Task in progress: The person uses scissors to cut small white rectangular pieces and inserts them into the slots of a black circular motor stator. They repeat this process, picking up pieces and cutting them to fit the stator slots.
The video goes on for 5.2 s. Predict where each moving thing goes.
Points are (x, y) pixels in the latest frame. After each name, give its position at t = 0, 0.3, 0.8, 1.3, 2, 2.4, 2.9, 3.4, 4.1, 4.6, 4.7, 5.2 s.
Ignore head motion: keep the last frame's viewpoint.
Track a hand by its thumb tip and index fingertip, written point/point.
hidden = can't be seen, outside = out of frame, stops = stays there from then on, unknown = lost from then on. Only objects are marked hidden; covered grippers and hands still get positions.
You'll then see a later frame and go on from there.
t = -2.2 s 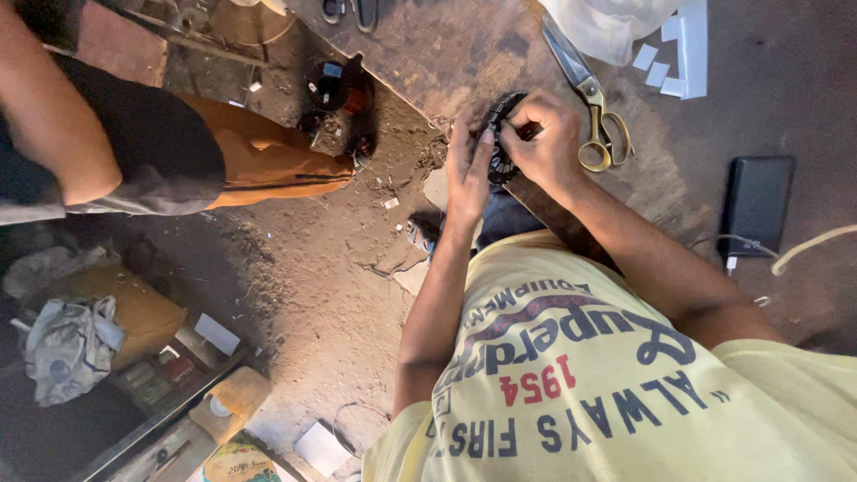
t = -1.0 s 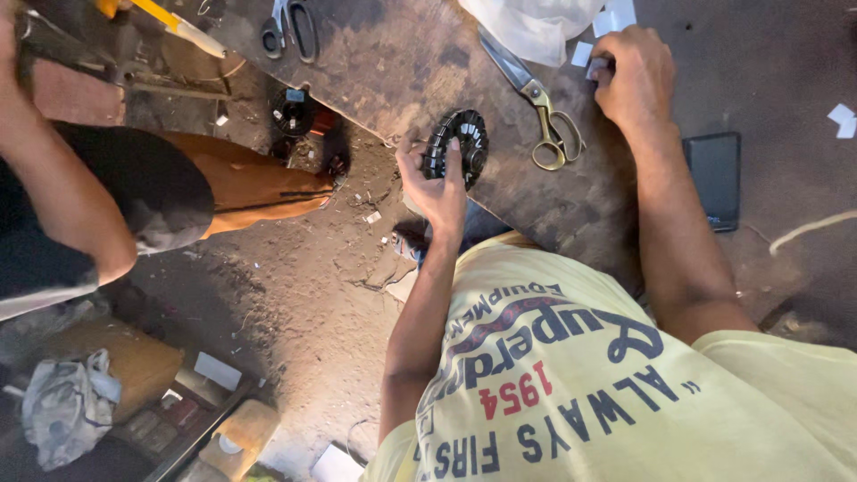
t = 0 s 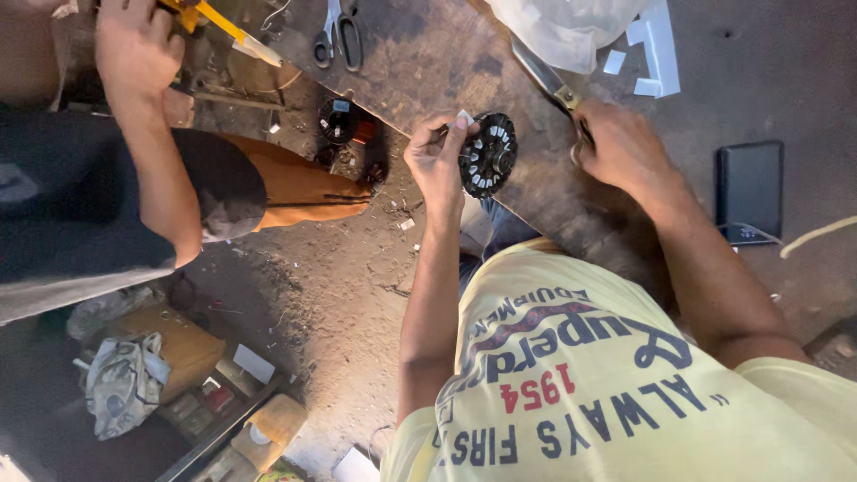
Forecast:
large gold-handled scissors: (568, 99) (557, 136) (523, 154) (526, 156) (559, 112) stops
small white rectangular piece: (465, 119) (467, 122) (471, 127) (477, 128) (498, 167) (514, 139) (495, 141) (493, 142) (480, 145) hidden hidden hidden
left hand: (461, 124)/(456, 116) (465, 123)/(459, 115) (467, 129)/(461, 120) (471, 131)/(465, 122) (494, 167)/(490, 159) (476, 139)/(473, 119) (473, 148)/(479, 132) (469, 147)/(468, 127) (470, 144)/(460, 123) (465, 145)/(456, 122) (468, 145)/(452, 122) (475, 141)/(448, 125)
right hand: (583, 146)/(582, 116) (570, 178)/(580, 168) (529, 214)/(566, 192) (536, 211)/(562, 197) (512, 176)/(499, 157) (517, 153)/(518, 136) (497, 153)/(499, 142) (498, 144)/(499, 145) (492, 152)/(494, 140) (488, 144)/(482, 115) (490, 146)/(478, 116) (614, 68)/(611, 59)

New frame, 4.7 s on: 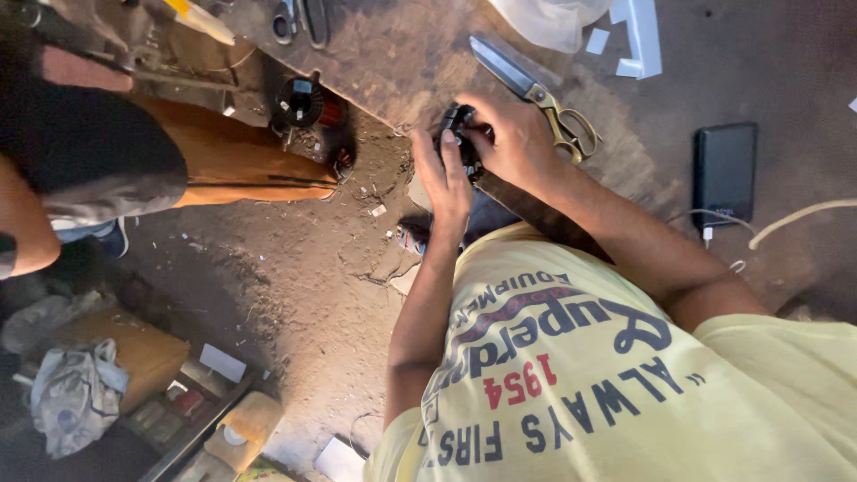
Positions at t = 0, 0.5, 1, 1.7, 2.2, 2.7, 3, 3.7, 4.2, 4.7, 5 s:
large gold-handled scissors: (538, 95) (538, 95) (538, 95) (566, 120) (500, 165) (498, 159) (506, 154) (507, 165) (506, 166) (548, 137) (524, 167)
small white rectangular piece: (597, 42) (587, 44) (491, 120) (424, 99) (436, 104) (444, 104) (441, 105) (453, 102) (459, 104) (439, 106) (450, 114)
left hand: (448, 132)/(431, 107) (455, 128)/(427, 111) (486, 129)/(459, 99) (427, 109)/(425, 103) (434, 106)/(423, 93) (441, 105)/(436, 95) (438, 108)/(430, 92) (453, 108)/(443, 92) (456, 111)/(447, 98) (442, 108)/(435, 94) (451, 118)/(447, 105)
right hand: (472, 133)/(459, 101) (594, 53)/(592, 44) (502, 118)/(499, 106) (565, 152)/(587, 150) (530, 200)/(528, 210) (532, 192)/(525, 205) (521, 194)/(534, 205) (544, 199)/(528, 208) (530, 204)/(530, 213) (566, 174)/(564, 192) (540, 225)/(555, 209)

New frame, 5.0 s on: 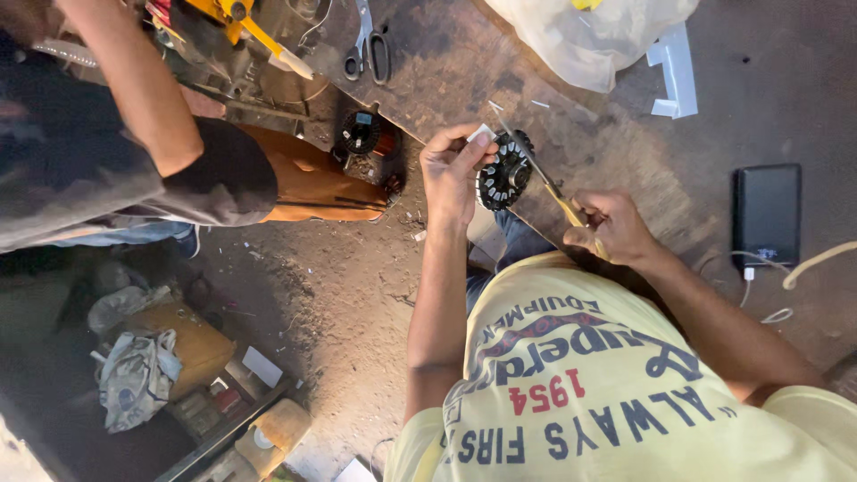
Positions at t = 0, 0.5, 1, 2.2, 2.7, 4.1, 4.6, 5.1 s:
black circular motor stator: (503, 170) (503, 170) (503, 170) (494, 163) (495, 152) (486, 162) (475, 169) (488, 160)
large gold-handled scissors: (550, 186) (543, 181) (547, 183) (568, 120) stops
small white rectangular piece: (482, 135) (485, 146) (499, 146) (499, 147) (493, 143) (475, 152) (470, 158) (455, 113)
left hand: (482, 138)/(478, 126) (490, 149)/(485, 141) (495, 149)/(492, 140) (473, 150)/(464, 132) (477, 152)/(476, 138) (461, 161)/(444, 139) (450, 162)/(434, 140) (452, 116)/(449, 104)
right hand: (563, 240)/(580, 227) (548, 239)/(586, 215) (553, 232)/(573, 220) (504, 156)/(504, 147) (495, 146)/(500, 145) (485, 150)/(493, 124) (482, 152)/(494, 124) (561, 149)/(565, 123)

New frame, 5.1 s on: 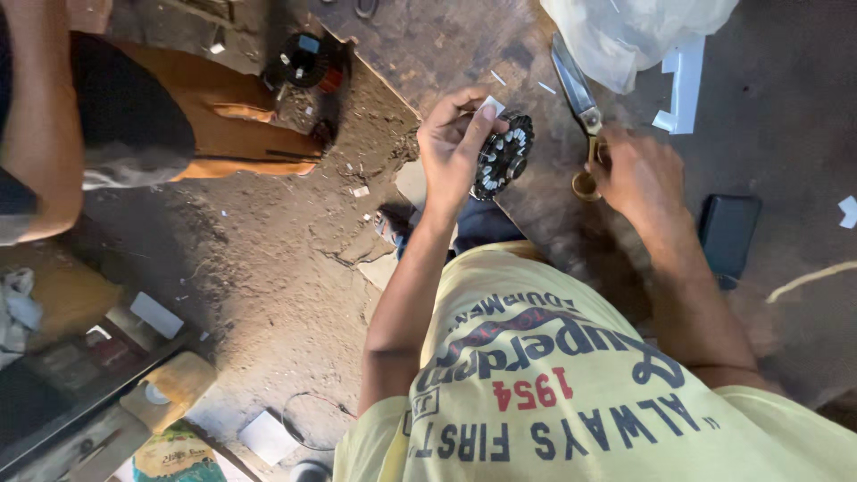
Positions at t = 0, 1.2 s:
large gold-handled scissors: (591, 120) (527, 162)
right hand: (588, 163)/(599, 135) (542, 228)/(570, 203)

